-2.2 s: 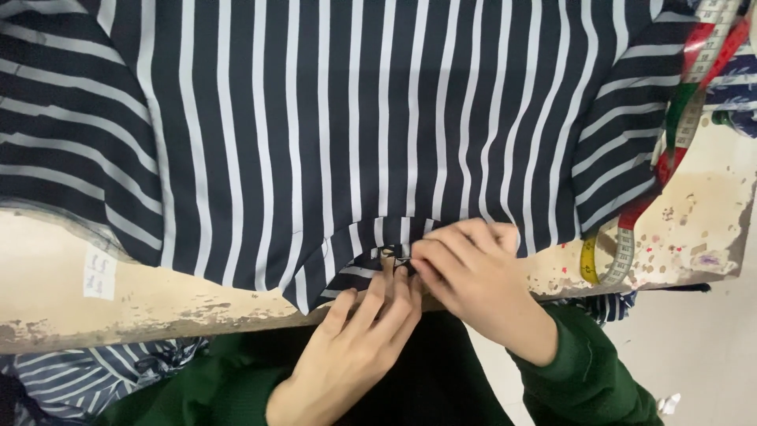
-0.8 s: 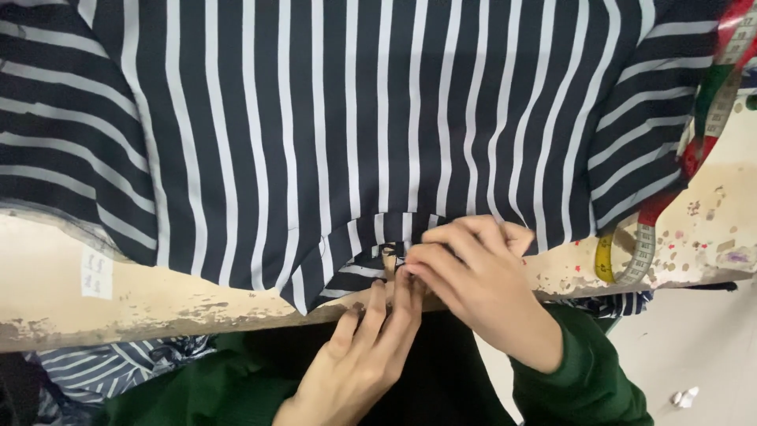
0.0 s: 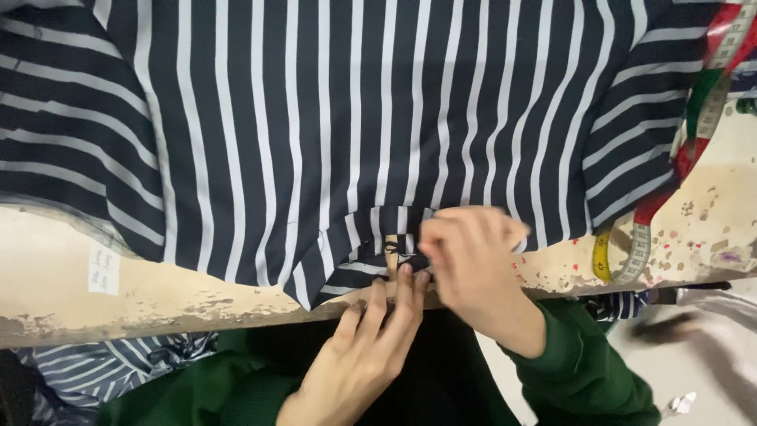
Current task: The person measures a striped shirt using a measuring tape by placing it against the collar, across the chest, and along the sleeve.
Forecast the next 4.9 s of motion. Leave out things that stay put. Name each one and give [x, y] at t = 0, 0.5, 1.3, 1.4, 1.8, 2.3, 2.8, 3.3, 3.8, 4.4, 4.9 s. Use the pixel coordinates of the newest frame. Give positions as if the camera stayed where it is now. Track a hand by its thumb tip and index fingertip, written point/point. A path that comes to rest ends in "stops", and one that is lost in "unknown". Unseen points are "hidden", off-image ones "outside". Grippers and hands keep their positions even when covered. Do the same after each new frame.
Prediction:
navy shirt with white stripes: [373, 118] [369, 109] outside outside outside outside outside stops
multicolored measuring tape: [703, 118] [703, 118] [703, 118] [703, 118] [703, 118] [703, 118] [703, 118] outside [650, 332] [550, 409] [620, 328]
left hand: [405, 318]/[421, 278] [277, 301]/[325, 294] [267, 38]/[276, 32] [269, 32]/[277, 30] [267, 27]/[275, 24] [248, 217]/[324, 173] [439, 341]/[521, 302] [535, 359]/[547, 279] [601, 294]/[582, 309] unknown
right hand: [436, 240]/[428, 242] [487, 297]/[465, 274] [525, 32]/[510, 15] [521, 33]/[509, 16] [519, 37]/[507, 23] [590, 224]/[511, 167] outside outside [641, 336]/[615, 314] outside [510, 401]/[505, 361]

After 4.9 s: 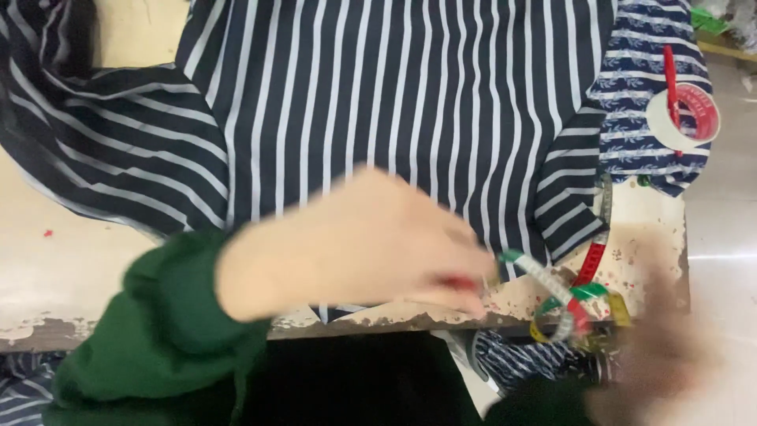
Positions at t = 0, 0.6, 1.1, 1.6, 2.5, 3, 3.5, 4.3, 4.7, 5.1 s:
navy shirt with white stripes: [396, 101] [396, 126] [418, 101] [384, 42] [376, 41] [378, 30] [401, 41] [425, 30] [418, 39] [420, 44]
multicolored measuring tape: [558, 296] [515, 238] [630, 272] [623, 111] [608, 141] [627, 185] outside [587, 132] [588, 134] [613, 139]
left hand: [482, 306]/[469, 280] [331, 270]/[344, 251] [336, 276]/[348, 248] [192, 26]/[170, 15] [176, 55]/[173, 67] unknown
right hand: [495, 388]/[489, 352] [542, 230]/[536, 286] [737, 186]/[714, 183] [650, 89]/[623, 96] [625, 110]/[615, 135] [640, 175]/[628, 166] outside [608, 115]/[611, 137] [599, 119]/[598, 136] [619, 118]/[612, 126]

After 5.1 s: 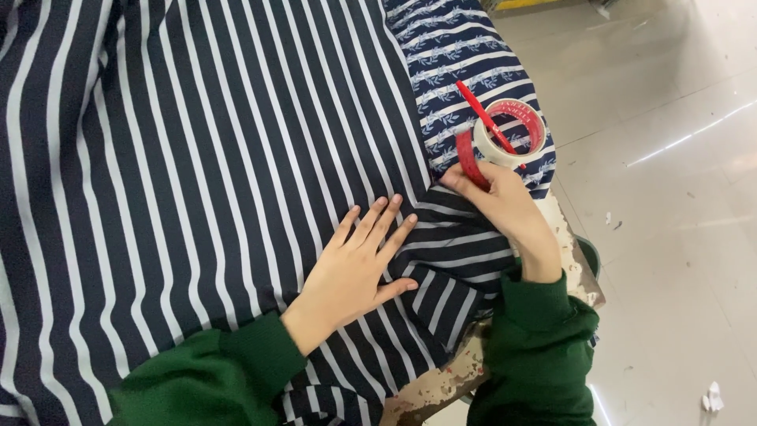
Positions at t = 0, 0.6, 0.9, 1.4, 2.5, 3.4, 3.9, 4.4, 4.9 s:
navy shirt with white stripes: [213, 178] [193, 151] [206, 153] [209, 157] [219, 167] [218, 164] [311, 175] [184, 166] [156, 164]
multicolored measuring tape: [471, 162] [459, 180] [456, 184] [587, 159] [442, 162] [453, 168] [435, 163] [273, 125] outside
left hand: [421, 286]/[416, 217] [419, 169]/[435, 166] [415, 174]/[419, 172] [416, 165]/[419, 165] [432, 215]/[424, 133] [436, 226]/[421, 122] [221, 161]/[204, 140] outside outside
right hand: [439, 181]/[441, 182] [438, 208]/[448, 183] [437, 217]/[451, 189] [562, 139]/[573, 156] [426, 167]/[430, 182] [438, 189]/[449, 189] [433, 174]/[435, 173] [278, 108]/[254, 73] outside

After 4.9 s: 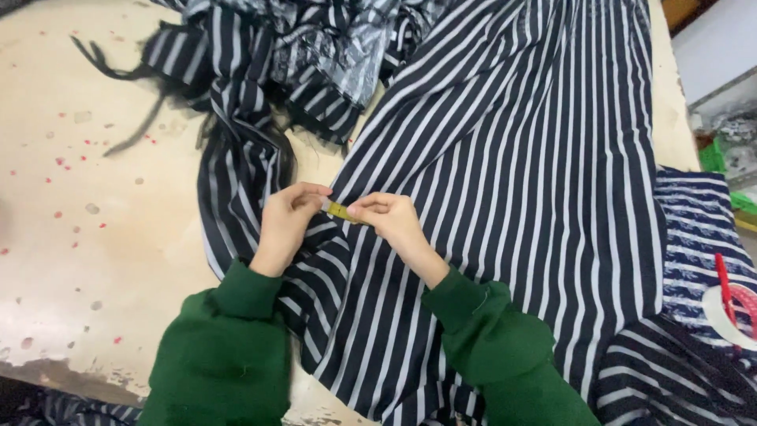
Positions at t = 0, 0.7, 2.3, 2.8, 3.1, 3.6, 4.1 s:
navy shirt with white stripes: [503, 189] [498, 208] stops
multicolored measuring tape: [339, 211] [339, 213] [569, 282] [564, 276] [561, 287] [517, 285] [488, 270]
right hand: [346, 210]/[349, 207] [350, 214]/[346, 222] [696, 315]/[691, 303] [686, 308]/[690, 283] [727, 338]/[714, 333] [483, 336]/[469, 331] [360, 301]/[352, 299]

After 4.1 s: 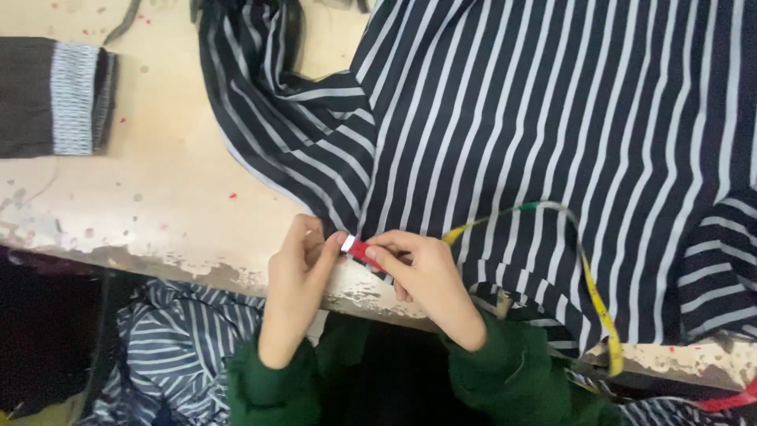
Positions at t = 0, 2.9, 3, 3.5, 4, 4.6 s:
navy shirt with white stripes: [538, 130] [538, 130] [538, 130] [494, 160] [493, 166] [502, 173]
multicolored measuring tape: [532, 206] [481, 327] [471, 333] [615, 295] [553, 271] [507, 325]
right hand: [373, 250]/[366, 246] [651, 392]/[636, 367] [630, 367]/[624, 317] [597, 277]/[583, 263] [549, 273]/[549, 254] [512, 318]/[503, 296]

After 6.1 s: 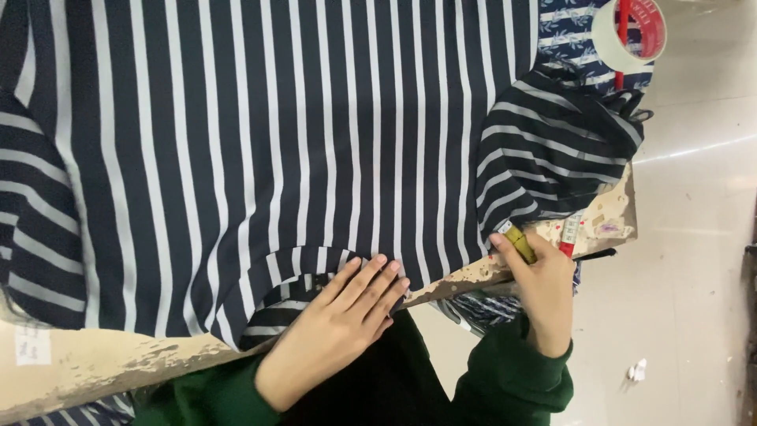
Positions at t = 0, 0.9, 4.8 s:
navy shirt with white stripes: [284, 130] [288, 82] [103, 25]
multicolored measuring tape: [520, 245] [67, 289] [599, 188]
left hand: [394, 331]/[409, 284] [58, 315]/[20, 335] [72, 180]/[82, 152]
right hand: [501, 237]/[518, 260] [92, 306]/[56, 262] [524, 196]/[514, 167]

